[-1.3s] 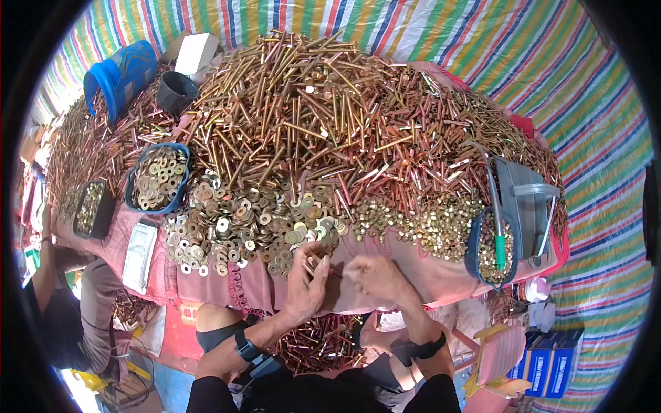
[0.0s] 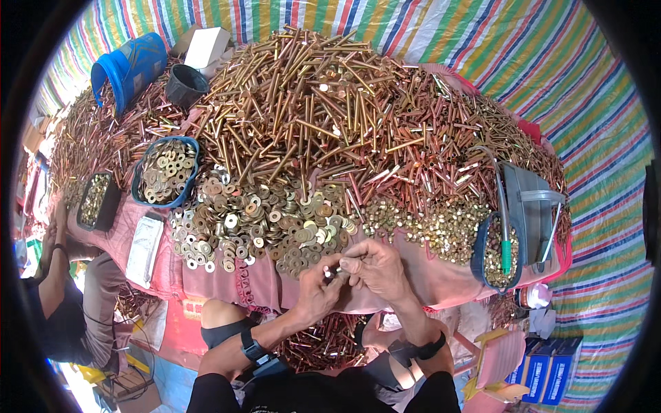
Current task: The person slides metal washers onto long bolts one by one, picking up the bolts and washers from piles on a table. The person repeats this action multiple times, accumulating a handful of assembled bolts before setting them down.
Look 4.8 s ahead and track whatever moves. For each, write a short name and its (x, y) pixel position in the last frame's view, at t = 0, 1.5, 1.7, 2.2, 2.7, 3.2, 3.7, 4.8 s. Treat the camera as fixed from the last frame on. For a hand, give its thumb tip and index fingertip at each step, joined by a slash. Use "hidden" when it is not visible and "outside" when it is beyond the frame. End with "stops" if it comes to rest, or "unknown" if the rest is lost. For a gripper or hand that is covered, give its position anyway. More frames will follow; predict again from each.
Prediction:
bunch of long bolts: (330, 275) (343, 278) (344, 277) (336, 283) (339, 280) (337, 278) (337, 279) (331, 283)
small brass nut: hidden hidden hidden hidden hidden (369, 236) (357, 262) (357, 270)
left hand: (343, 274)/(342, 259) (348, 277)/(354, 261) (347, 278)/(354, 262) (347, 279)/(355, 265) (345, 280)/(351, 266) (344, 277)/(350, 264) (347, 275)/(352, 259) (347, 281)/(350, 268)
right hand: (342, 260)/(344, 258) (384, 244)/(386, 238) (377, 246)/(381, 242) (354, 273)/(356, 263) (373, 231)/(378, 224) (368, 241)/(370, 238) (363, 263)/(361, 246) (358, 277)/(360, 264)

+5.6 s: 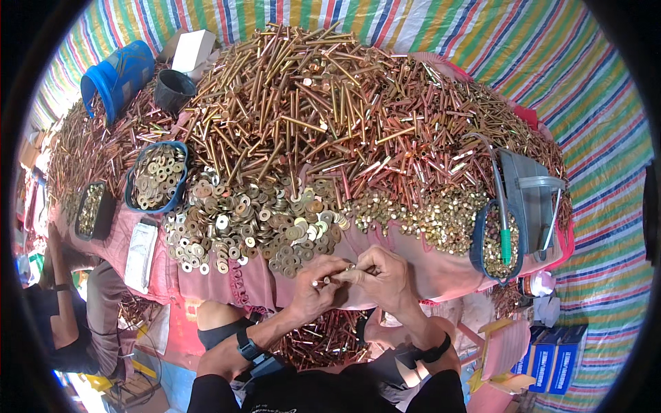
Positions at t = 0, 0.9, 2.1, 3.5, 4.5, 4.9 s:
bunch of long bolts: (324, 281) (316, 274) (333, 267) (334, 267) (328, 273) (327, 271)
left hand: (338, 279)/(345, 265) (335, 268)/(333, 256) (337, 271)/(345, 260) (336, 266)/(342, 244) (334, 269)/(336, 252) (327, 268)/(331, 243)
right hand: (347, 273)/(355, 262) (351, 264)/(348, 262) (346, 249)/(347, 249) (354, 237)/(370, 197) (370, 235)/(374, 230) (367, 234)/(373, 233)

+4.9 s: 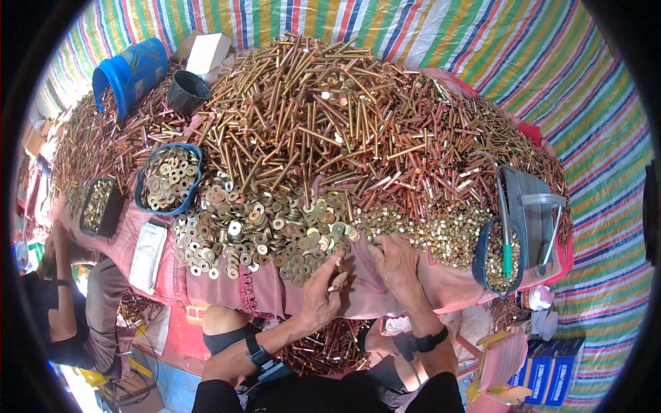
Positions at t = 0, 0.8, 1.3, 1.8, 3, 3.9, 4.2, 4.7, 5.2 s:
small brass nut: hidden (352, 266) (349, 268) hidden (352, 282) hidden hidden hidden hidden
flat metal washer: hidden hidden hidden hidden hidden (352, 234) (350, 237) (345, 273) (338, 278)
left hand: (335, 278)/(341, 254) (336, 286)/(349, 263) (335, 287)/(349, 265) (334, 290)/(348, 276) (346, 286)/(350, 278) (336, 279)/(340, 262) (344, 282)/(348, 272) (348, 280)/(350, 270) (345, 279)/(339, 249)
right hand: (375, 246)/(381, 246) (358, 272)/(356, 261) (352, 275)/(351, 262) (349, 281)/(352, 269) (338, 288)/(354, 275) (356, 247)/(360, 240) (349, 251)/(352, 239) (354, 266)/(354, 276) (359, 227)/(365, 226)

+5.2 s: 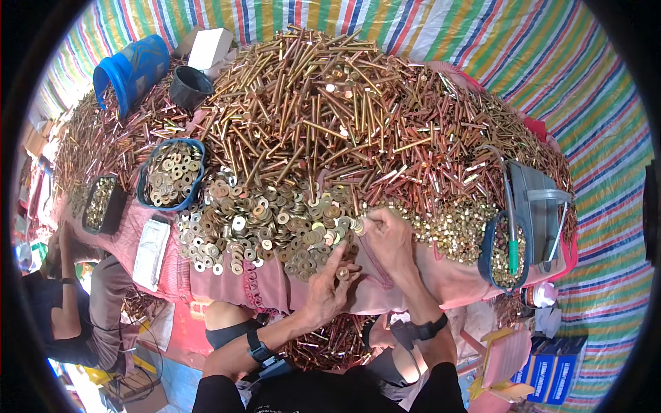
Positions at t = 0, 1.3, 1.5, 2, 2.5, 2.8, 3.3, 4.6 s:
bunch of long bolts: (342, 277) (341, 275) (337, 285) (338, 274) (342, 274) (346, 271) (348, 272) (355, 271)
left hand: (351, 275)/(344, 244) (350, 275)/(349, 257) (350, 281)/(349, 267) (349, 278)/(348, 260) (349, 276)/(348, 259) (350, 275)/(351, 260) stops
right hand: (365, 221)/(371, 221) (350, 268)/(350, 238) (345, 278)/(338, 263) (376, 240)/(383, 233) (374, 239)/(381, 235) (361, 260)/(363, 250) (364, 263)/(360, 248) (364, 270)/(352, 258)

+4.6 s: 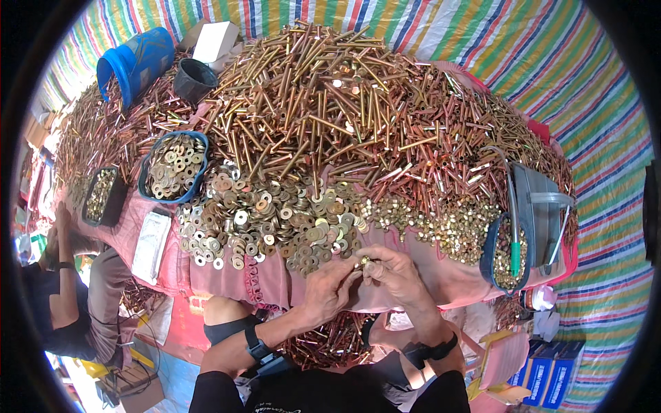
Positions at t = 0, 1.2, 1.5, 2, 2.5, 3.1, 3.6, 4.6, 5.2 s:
bunch of long bolts: hidden hidden hidden hidden hidden hidden hidden (299, 150) (371, 195)
left hand: (354, 275)/(358, 259) (351, 279)/(356, 264) (351, 281)/(356, 267) (354, 280)/(355, 271) (362, 321)/(361, 306) (341, 314)/(342, 307) (337, 307)/(339, 299) (344, 290)/(336, 278) (347, 247)/(343, 236)
right hand: (366, 267)/(355, 255) (353, 275)/(361, 266) (347, 279)/(359, 265) (351, 282)/(363, 268) (356, 243)/(363, 234) (286, 177)/(294, 150) (287, 177)/(301, 151) (293, 171)/(302, 155) (355, 185)/(358, 176)

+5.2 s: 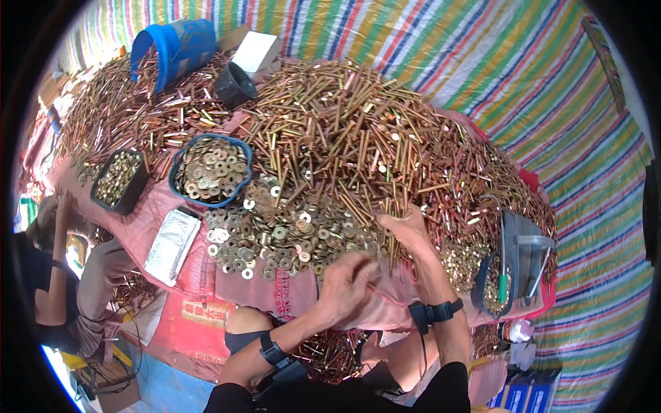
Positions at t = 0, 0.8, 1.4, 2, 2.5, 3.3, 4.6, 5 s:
bunch of long bolts: (393, 227) (388, 257) (374, 262) (374, 269) (384, 283) (383, 289) (386, 287) (374, 277)
left hand: (375, 269)/(371, 260) (403, 274)/(389, 252) (392, 270)/(385, 257) (390, 275)/(381, 265) (392, 293)/(389, 279) (390, 299)/(394, 283) (387, 295)/(387, 278) (377, 280)/(373, 265)
right hand: (381, 217)/(382, 209) (370, 272)/(410, 239) (370, 297)/(395, 260) (380, 300)/(385, 291) (400, 295)/(406, 263) (393, 298)/(396, 268) (410, 300)/(416, 287) (404, 273)/(405, 268)

